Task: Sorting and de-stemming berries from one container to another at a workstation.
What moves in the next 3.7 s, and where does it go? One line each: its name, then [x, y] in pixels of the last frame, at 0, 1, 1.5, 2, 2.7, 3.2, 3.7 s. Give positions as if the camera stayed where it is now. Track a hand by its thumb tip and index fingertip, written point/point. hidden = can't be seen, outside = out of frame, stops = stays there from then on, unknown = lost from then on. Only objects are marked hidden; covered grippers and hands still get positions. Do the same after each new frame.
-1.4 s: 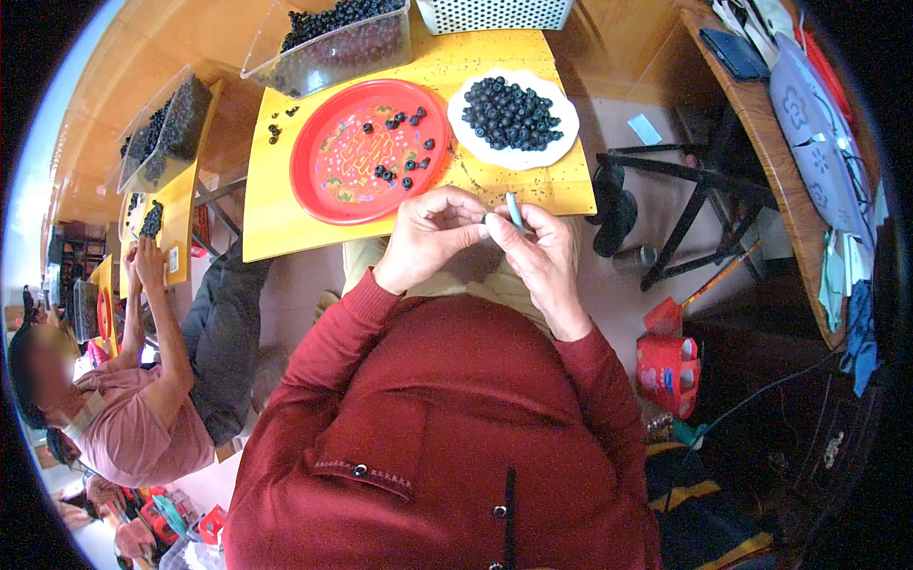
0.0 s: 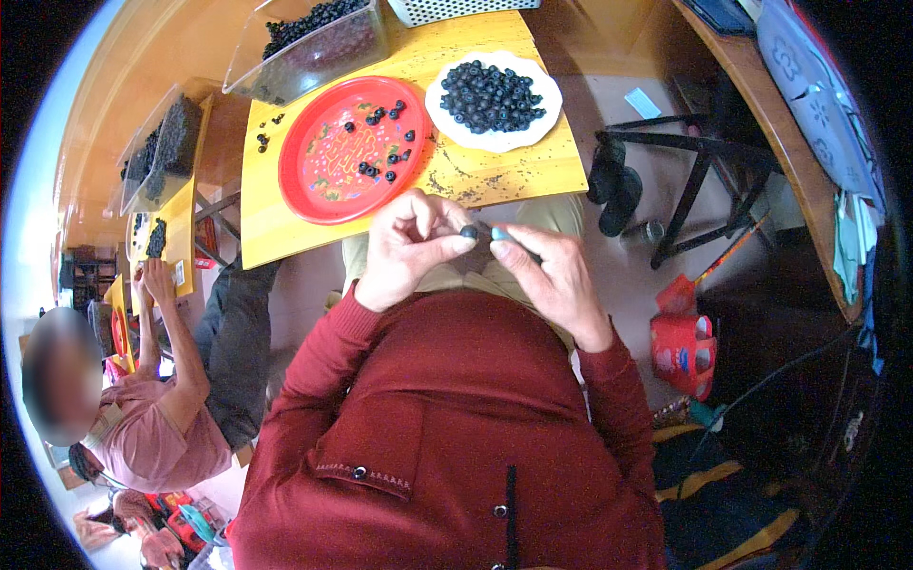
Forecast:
small teal-handled knife: [502, 235] [513, 214] [526, 231] [534, 237] [538, 241] [540, 244] [542, 247]
dark berry: [469, 232] [474, 225] [389, 147] [338, 105] stops
left hand: [466, 246]/[423, 235] [470, 238]/[440, 229] [371, 138]/[365, 130] [463, 134]/[459, 121] [483, 137]/[479, 123] [477, 133]/[477, 128] [522, 153]/[517, 135]
right hand: [498, 251]/[497, 231] [500, 225]/[493, 238] [511, 237]/[508, 247] [520, 244]/[516, 253] [524, 247]/[520, 257] [526, 250]/[520, 255] [531, 252]/[527, 263]

